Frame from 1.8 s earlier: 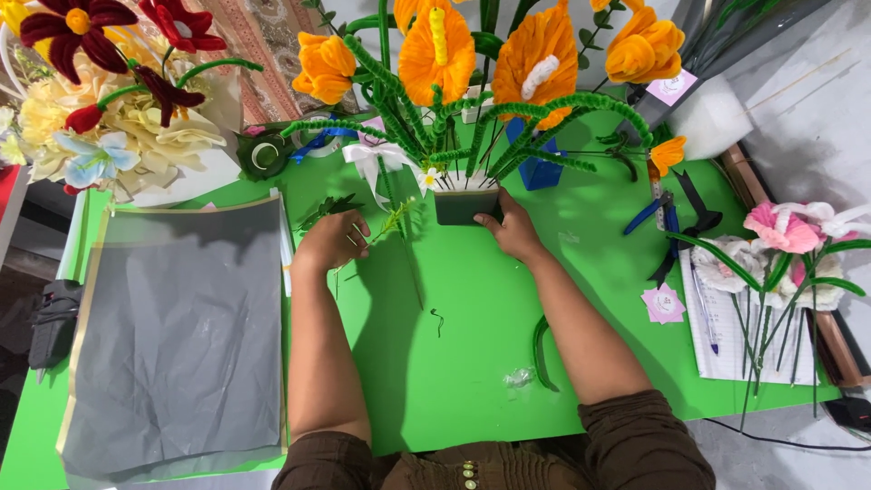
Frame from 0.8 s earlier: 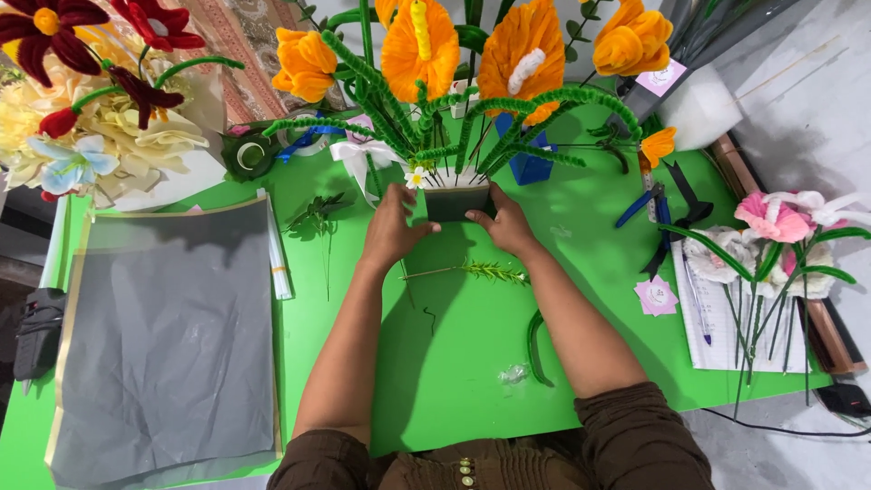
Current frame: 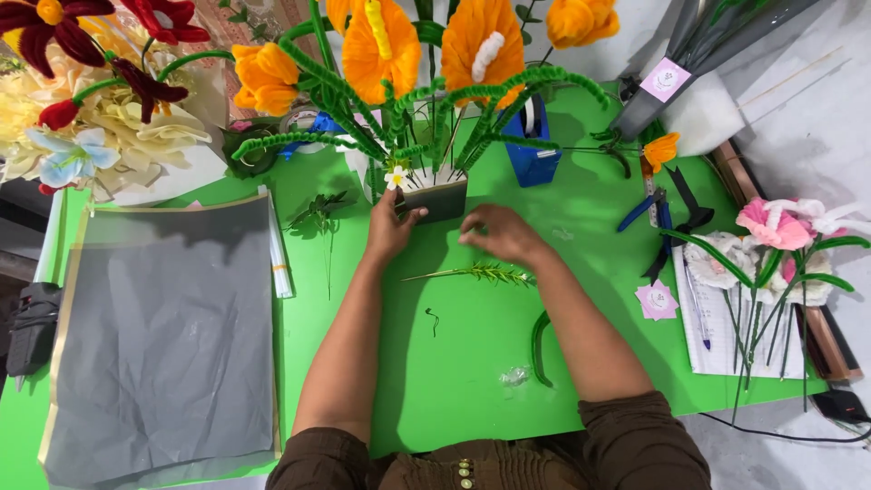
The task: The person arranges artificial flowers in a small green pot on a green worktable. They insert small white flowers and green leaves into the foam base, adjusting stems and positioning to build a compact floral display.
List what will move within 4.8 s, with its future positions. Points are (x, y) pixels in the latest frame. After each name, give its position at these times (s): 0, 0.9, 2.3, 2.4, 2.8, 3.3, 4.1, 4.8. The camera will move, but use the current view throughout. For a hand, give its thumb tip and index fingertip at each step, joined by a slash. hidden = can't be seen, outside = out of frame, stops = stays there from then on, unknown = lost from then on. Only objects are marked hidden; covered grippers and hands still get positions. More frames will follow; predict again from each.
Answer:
dark green pot with orange flower arrangement: (433, 197) (434, 197) (447, 204) stops
light green sprig with small white flower: (490, 272) (476, 279) (534, 176) (536, 179) (530, 180) (531, 179) (526, 179) (516, 186)
left hand: (422, 211)/(408, 190) (425, 211)/(409, 185) (437, 220)/(424, 191) stops
right hand: (461, 241)/(462, 236) (460, 239)/(456, 220) (481, 187)/(484, 187) (481, 186)/(485, 188) (479, 186)/(484, 191) (477, 186)/(484, 192) (474, 186)/(480, 194) (470, 188)/(475, 189)

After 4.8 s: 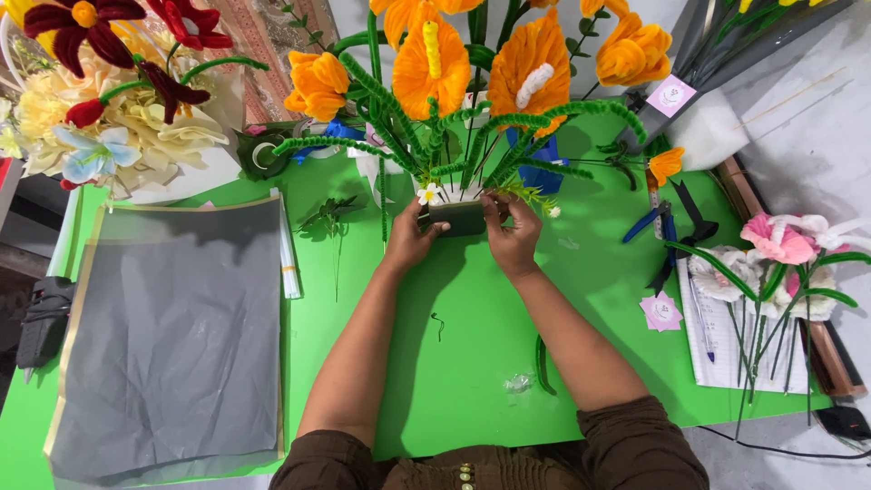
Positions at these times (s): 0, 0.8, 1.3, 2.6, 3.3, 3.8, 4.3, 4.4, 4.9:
light green sprig with small white flower: (527, 195) (524, 180) (526, 176) (545, 164) stops
dark green leaf sprig: (331, 214) (331, 214) (331, 214) (332, 216) (365, 188) (402, 192) (410, 209) stops
left hand: (447, 226)/(434, 193) (448, 225)/(432, 191) (447, 226)/(433, 197) (326, 237)/(318, 241) (386, 207)/(380, 201) (438, 218)/(434, 214) (452, 226)/(445, 204) (450, 228)/(445, 211) (450, 224)/(446, 212)
right hand: (482, 196)/(487, 197) (488, 194)/(488, 199) (506, 198)/(522, 189) (460, 227)/(482, 199) (461, 227)/(483, 195) (461, 224)/(485, 190) (467, 229)/(495, 197) (467, 226)/(496, 197) (465, 232)/(467, 219)

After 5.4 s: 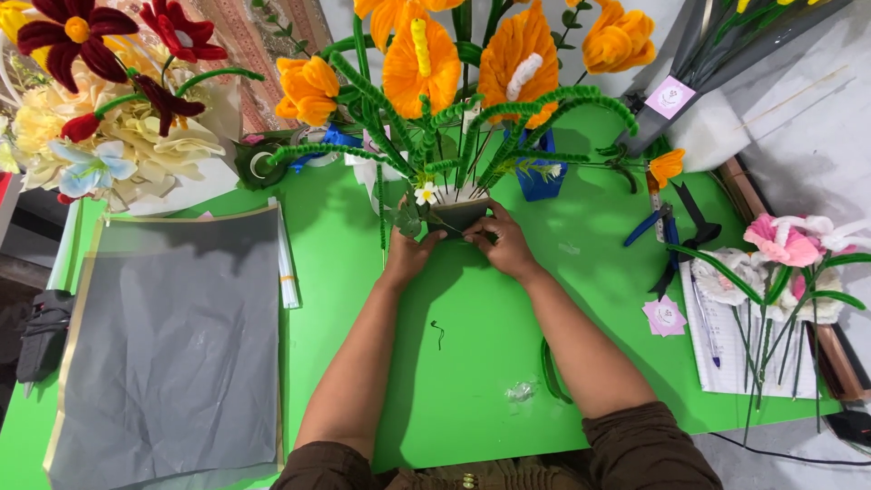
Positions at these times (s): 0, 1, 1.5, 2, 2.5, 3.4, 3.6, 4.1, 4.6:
dark green leaf sprig: (408, 215) (509, 204) (518, 211) (507, 192) (497, 186) (497, 189) (494, 191) (487, 196) (486, 196)
right hand: (467, 235)/(465, 231) (477, 227)/(485, 219) (494, 215)/(487, 210) (481, 209)/(483, 195) (484, 208)/(476, 203) (487, 213)/(482, 206) (483, 212)/(480, 208) (483, 219)/(482, 222) (478, 206)/(477, 208)

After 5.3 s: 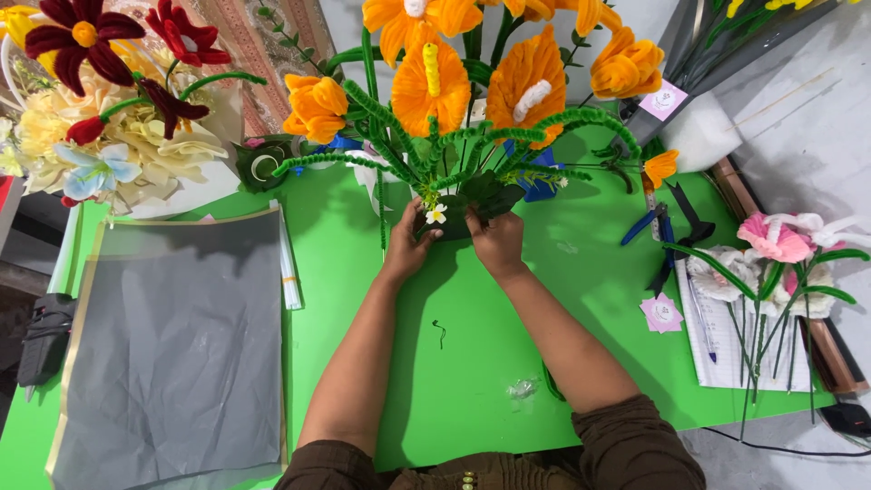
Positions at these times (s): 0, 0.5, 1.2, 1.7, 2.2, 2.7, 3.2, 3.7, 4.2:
dark green leaf sprig: (480, 197) (476, 196) (474, 198) (472, 197) (472, 197) (463, 197) (449, 212) stops
left hand: (437, 233)/(419, 197) (440, 232)/(425, 195) (441, 232)/(427, 196) (440, 232)/(425, 194) (440, 215)/(415, 194) (454, 200)/(433, 211) (438, 223)/(438, 212) (453, 211)/(445, 212) (450, 207)/(446, 209)
right hand: (471, 208)/(475, 214) (469, 207)/(473, 204) (467, 207)/(472, 212) (482, 217)/(517, 186) (449, 224)/(461, 202) (454, 224)/(464, 206) (461, 229)/(467, 191) (454, 228)/(456, 211) (450, 225)/(454, 203)

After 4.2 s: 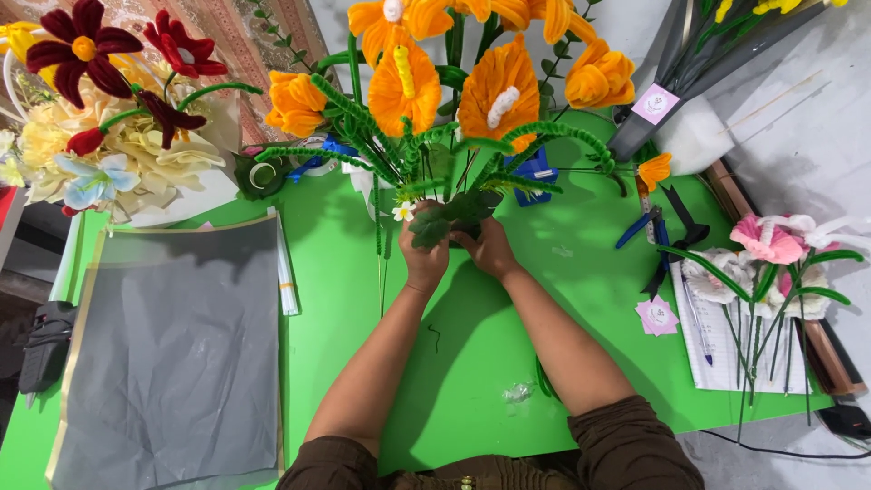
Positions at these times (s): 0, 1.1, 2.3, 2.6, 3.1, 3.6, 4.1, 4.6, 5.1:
dark green leaf sprig: (453, 216) (460, 209) (467, 199) stops
green stem with white bow and pink card: (373, 178) (373, 178) (373, 178) (373, 178) (374, 181) (380, 172) (370, 157) (360, 160) (352, 143)
left hand: (448, 215)/(444, 216) (444, 219)/(441, 219) (423, 212)/(406, 217) (372, 198)/(363, 193) (384, 227)/(369, 212) (382, 220)/(378, 208) (374, 211)/(374, 201) (375, 210)/(374, 201) (370, 201)/(364, 180)

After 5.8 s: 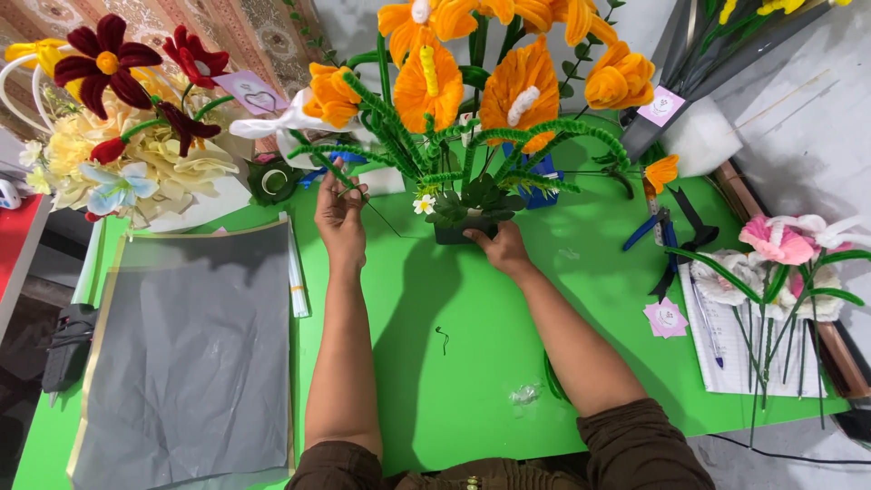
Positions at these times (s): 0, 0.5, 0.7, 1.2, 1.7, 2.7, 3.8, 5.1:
green stem with white bow and pink card: (297, 133) (246, 140) (229, 125) (262, 53) (246, 42) (327, 32) (379, 24) (372, 50)
left hand: (356, 187)/(335, 159) (344, 185)/(324, 165) (332, 177)/(313, 161) (365, 137)/(350, 122) (360, 134)/(345, 119) (384, 140)/(375, 153) (431, 151)/(419, 140) (405, 173)/(392, 196)

